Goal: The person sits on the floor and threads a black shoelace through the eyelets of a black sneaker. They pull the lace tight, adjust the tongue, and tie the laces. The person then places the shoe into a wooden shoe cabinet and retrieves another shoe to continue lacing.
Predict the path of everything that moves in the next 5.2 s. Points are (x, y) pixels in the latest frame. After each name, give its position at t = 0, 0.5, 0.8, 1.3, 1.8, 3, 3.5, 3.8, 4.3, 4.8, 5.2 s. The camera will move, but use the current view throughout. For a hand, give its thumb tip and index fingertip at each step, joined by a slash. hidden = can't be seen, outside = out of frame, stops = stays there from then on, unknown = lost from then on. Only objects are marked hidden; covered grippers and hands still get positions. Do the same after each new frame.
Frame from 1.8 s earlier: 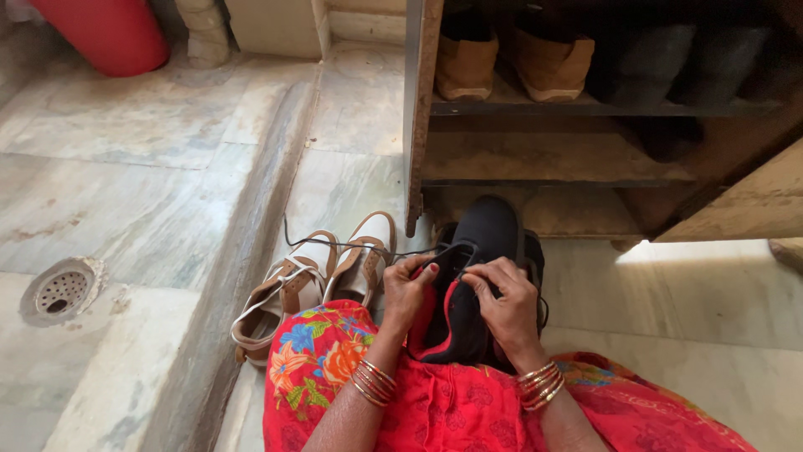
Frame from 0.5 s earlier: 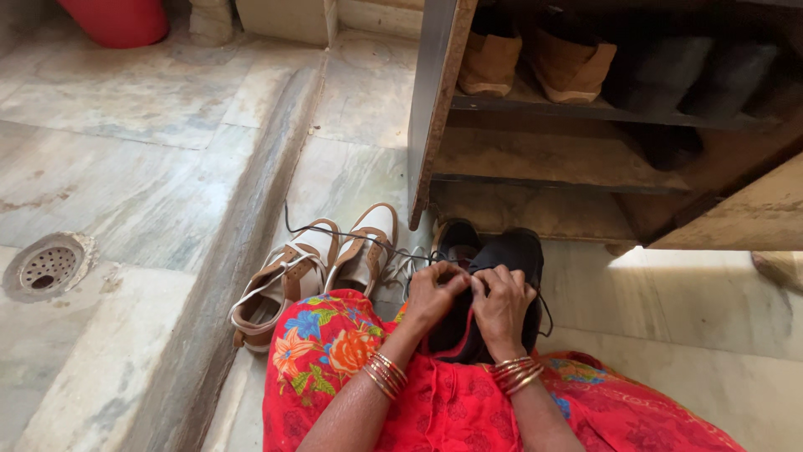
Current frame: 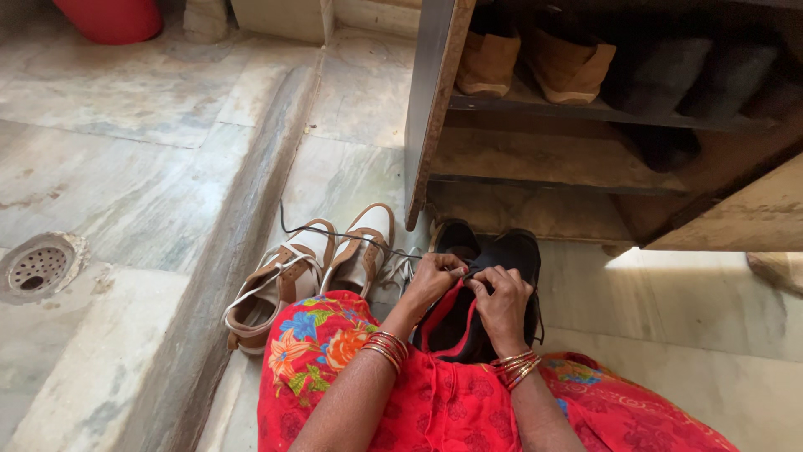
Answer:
black shoelace: (439, 261) (433, 258) (414, 253) (289, 290) (376, 279) (637, 297) (618, 316) (607, 326) (590, 342) (482, 292) (479, 294)
left hand: (466, 268)/(465, 270) (446, 250)/(449, 253) (346, 227)/(354, 227) (34, 329)/(57, 313) (236, 239)/(239, 231) (444, 302)/(458, 288) (430, 304)/(445, 291) (435, 306)/(442, 289) (448, 289)/(447, 281) (449, 292)/(445, 287) (450, 299)/(447, 294)
right hand: (469, 280)/(478, 283) (506, 271)/(502, 257) (514, 278)/(503, 259) (519, 277)/(507, 258) (482, 254)/(482, 244) outside/(795, 310) unknown

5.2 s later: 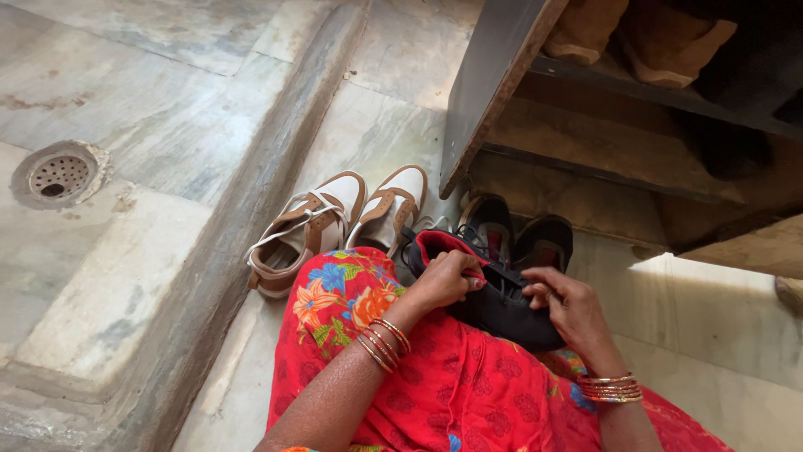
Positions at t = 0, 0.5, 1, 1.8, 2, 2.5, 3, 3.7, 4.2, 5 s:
black shoelace: (514, 284) (519, 282) (502, 280) (493, 278) (491, 281) (490, 282) stops
left hand: (481, 284)/(478, 279) (481, 272)/(477, 267) (482, 276)/(479, 270) (481, 274)/(477, 266) (481, 275)/(476, 265) (479, 276)/(473, 262) (479, 278)/(477, 267) stops
right hand: (544, 291)/(529, 277) (553, 285)/(546, 277) (506, 279)/(506, 270) (511, 286)/(498, 279) (508, 285)/(497, 278) (507, 288)/(492, 280) (503, 289)/(494, 280) (504, 291)/(497, 284) (500, 293)/(494, 285) (500, 290)/(488, 283)

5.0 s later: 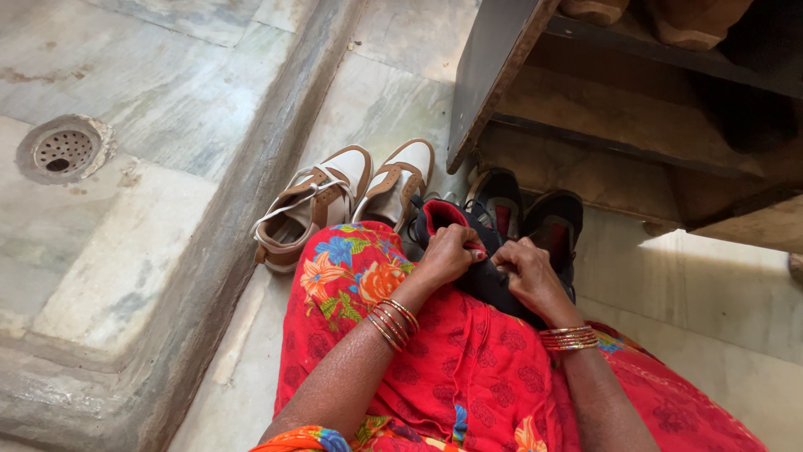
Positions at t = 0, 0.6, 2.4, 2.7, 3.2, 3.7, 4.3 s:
black sneaker with red lining: (484, 271) (484, 267) (498, 248) (497, 242) (490, 241) (492, 243) (495, 255)
black shoelace: (494, 264) (487, 266) hidden (622, 330) (519, 234) (515, 237) (511, 265)
left hand: (482, 253)/(479, 247) (483, 253)/(479, 246) (484, 243)/(478, 233) (482, 249)/(484, 238) (482, 259)/(484, 243) (488, 261)/(487, 247) (484, 273)/(491, 266)
right hand: (507, 268)/(496, 261) (488, 279)/(488, 269) unknown

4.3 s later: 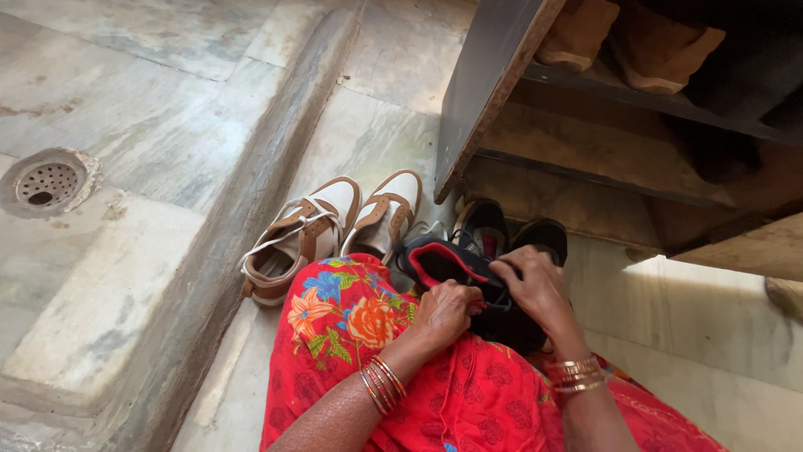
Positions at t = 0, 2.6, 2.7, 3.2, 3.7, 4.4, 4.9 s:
black sneaker with red lining: (483, 289) (497, 294) (498, 298) (485, 309) stops
black shoelace: (499, 299) (632, 343) (618, 344) (493, 291) (486, 296) (485, 301) (487, 305)
left hand: (473, 306)/(479, 299) (469, 265)/(468, 261) (471, 270)/(468, 267) (476, 284)/(475, 278) (479, 287)/(475, 281) (461, 292)/(455, 275) (468, 311)/(466, 295)
right hand: (499, 265)/(503, 261) (788, 351)/(782, 340) (715, 312)/(708, 302) (505, 292)/(500, 285) (496, 294)/(490, 287) (492, 298)/(488, 290) (498, 301)/(491, 291)

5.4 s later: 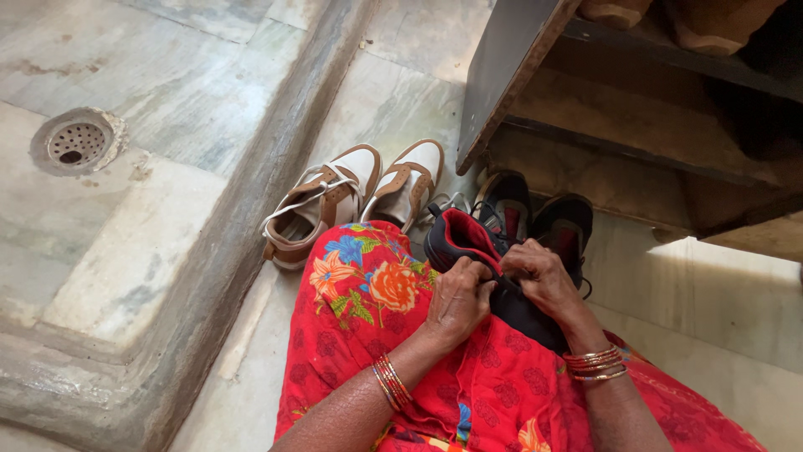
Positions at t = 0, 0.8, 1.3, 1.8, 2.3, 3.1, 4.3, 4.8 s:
black shoelace: (504, 280) (503, 283) (502, 286) (346, 297) (381, 296) (429, 294) (420, 295) (389, 292)
left hand: (491, 283)/(487, 277) (493, 283)/(488, 277) (458, 266)/(458, 272) (93, 286)/(98, 287) unknown
right hand: (518, 275)/(506, 267) (511, 275)/(500, 258) (552, 281)/(552, 275) (551, 281)/(548, 278) (537, 290)/(541, 282) (504, 314)/(508, 307) (531, 286)/(538, 280) (530, 296)/(537, 287)

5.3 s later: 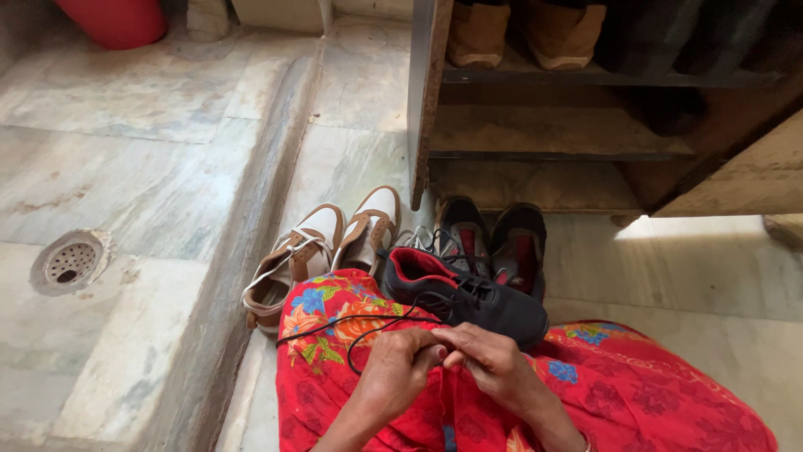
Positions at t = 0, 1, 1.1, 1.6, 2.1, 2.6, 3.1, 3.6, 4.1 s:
black sneaker with red lining: (467, 299) (467, 299) (467, 299) (476, 300) (484, 294) (497, 254) (496, 263) stops
black shoelace: (389, 321) (393, 320) (420, 332) (439, 369) (457, 362) (476, 338) (466, 323) stops
left hand: (440, 350)/(440, 347) (443, 336)/(435, 337) (438, 320)/(432, 319) (431, 269)/(454, 253) (462, 269)/(465, 260) (459, 240)/(457, 231) (463, 252)/(460, 243) (459, 255)/(457, 250) (463, 259)/(458, 254)
right hand: (461, 358)/(439, 331) (457, 342)/(451, 328) (459, 335)/(458, 325) (475, 318)/(472, 311) (474, 315)/(475, 307) (495, 272)/(498, 269) (477, 255)/(480, 253) (478, 264)/(483, 266) (478, 265)/(484, 269)

